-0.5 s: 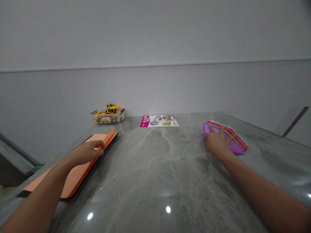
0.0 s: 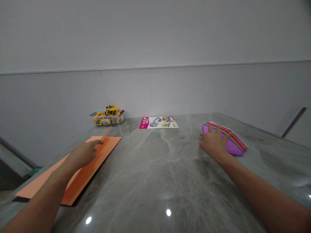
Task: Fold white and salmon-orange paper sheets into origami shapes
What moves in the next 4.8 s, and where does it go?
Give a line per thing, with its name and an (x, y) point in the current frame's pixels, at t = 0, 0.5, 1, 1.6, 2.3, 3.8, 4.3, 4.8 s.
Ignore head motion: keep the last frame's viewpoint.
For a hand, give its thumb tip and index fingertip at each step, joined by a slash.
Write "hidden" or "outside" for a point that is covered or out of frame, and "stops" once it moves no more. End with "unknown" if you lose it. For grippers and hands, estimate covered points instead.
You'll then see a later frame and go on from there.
salmon-orange paper sheet: (70, 165) (164, 172) (158, 159) (161, 148) (155, 157) (164, 169) (163, 175) (203, 177)
left hand: (97, 148)/(104, 143) (135, 165)/(145, 165) (125, 141)/(135, 145) (128, 149)/(131, 145) (129, 148)/(131, 144) (136, 161)/(134, 152) (141, 161)/(143, 152) (144, 161)/(147, 154)
right hand: (202, 138)/(201, 136) (192, 132)/(176, 142) (185, 141)/(183, 135) (198, 131)/(185, 134) (185, 143)/(181, 141) unknown

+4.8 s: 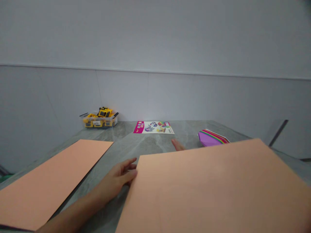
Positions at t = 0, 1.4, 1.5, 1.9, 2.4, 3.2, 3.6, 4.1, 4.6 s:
salmon-orange paper sheet: (204, 191) (163, 173) (167, 172) (173, 180) (162, 185) (172, 190) (173, 193) (169, 191) (168, 191)
left hand: (138, 171)/(141, 162) (128, 169)/(131, 165) (131, 177)/(136, 170) (136, 213)/(149, 181) (136, 208)/(150, 188) (139, 197)/(146, 203) (138, 209)/(153, 204) (136, 204)/(148, 204) (144, 195)/(138, 209)

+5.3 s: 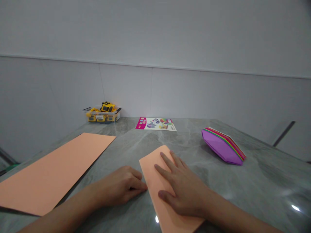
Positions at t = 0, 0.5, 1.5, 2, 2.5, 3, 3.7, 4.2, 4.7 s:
left hand: (145, 189)/(139, 199) (144, 190)/(139, 201) (144, 190)/(142, 201) (145, 190)/(144, 200) (144, 189)/(142, 197) (144, 190)/(145, 199) (145, 190)/(142, 199) (144, 189)/(144, 195) (148, 189)/(149, 189)

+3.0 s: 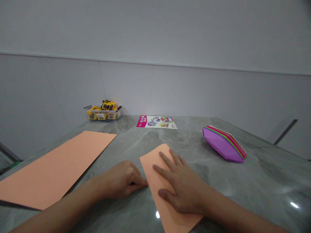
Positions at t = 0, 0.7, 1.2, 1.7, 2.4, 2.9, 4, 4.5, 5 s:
left hand: (145, 186)/(146, 195) (146, 186)/(143, 194) (145, 185)/(145, 191) (149, 185)/(150, 184) (146, 186)/(148, 193) (145, 186)/(147, 194) outside/(163, 198) (184, 229)/(169, 187) (197, 214)/(182, 172)
right hand: (162, 194)/(154, 165) (162, 195)/(154, 166) (162, 194)/(154, 166) (161, 196)/(154, 167) (161, 195)/(154, 167) (161, 195)/(154, 167) (162, 192)/(155, 167) (181, 164)/(170, 150) (197, 162)/(195, 168)

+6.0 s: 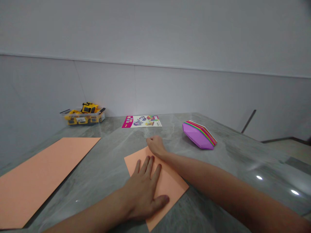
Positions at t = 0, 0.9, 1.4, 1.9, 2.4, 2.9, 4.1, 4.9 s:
salmon-orange paper sheet: (154, 180) (151, 176) (149, 177) (149, 174) (147, 176) (146, 177) (164, 130) (169, 139)
left hand: (170, 199)/(162, 165) (161, 183)/(156, 168) (161, 185)/(156, 169) (159, 184)/(156, 167) (158, 190)/(169, 179) (163, 199)/(176, 188) (149, 160)/(145, 166) (155, 161)/(152, 183)
right hand: (148, 140)/(147, 146) (157, 158)/(163, 163) (167, 196)/(179, 202) (177, 203)/(186, 208) (178, 200)/(190, 209) (177, 195)/(185, 204) (166, 140)/(166, 152) (155, 159)/(154, 182)

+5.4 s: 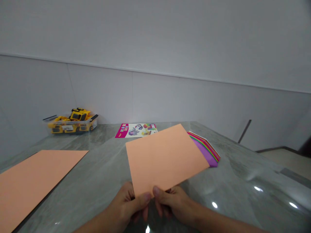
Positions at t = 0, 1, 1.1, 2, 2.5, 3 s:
salmon-orange paper sheet: (165, 159) (152, 156) (153, 153) (150, 154) (148, 155) (146, 155)
left hand: (152, 192)/(153, 222) (148, 188)/(151, 205) (148, 189)/(152, 206) (147, 190)/(150, 207) stops
right hand: (155, 187)/(161, 216) (155, 174)/(162, 200) (156, 174)/(164, 199) (163, 164)/(164, 191) (166, 160)/(168, 184) (169, 155)/(174, 178)

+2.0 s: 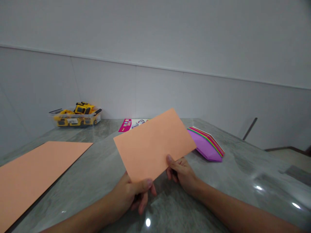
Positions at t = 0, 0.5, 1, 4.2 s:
salmon-orange paper sheet: (155, 146) (152, 147) (151, 147) (153, 169)
left hand: (152, 179)/(155, 195) (152, 178)/(155, 194) (151, 177)/(155, 194) (143, 168)/(143, 168)
right hand: (168, 155)/(169, 181) (171, 151)/(173, 175) (174, 147)/(178, 170) (169, 150)/(175, 163)

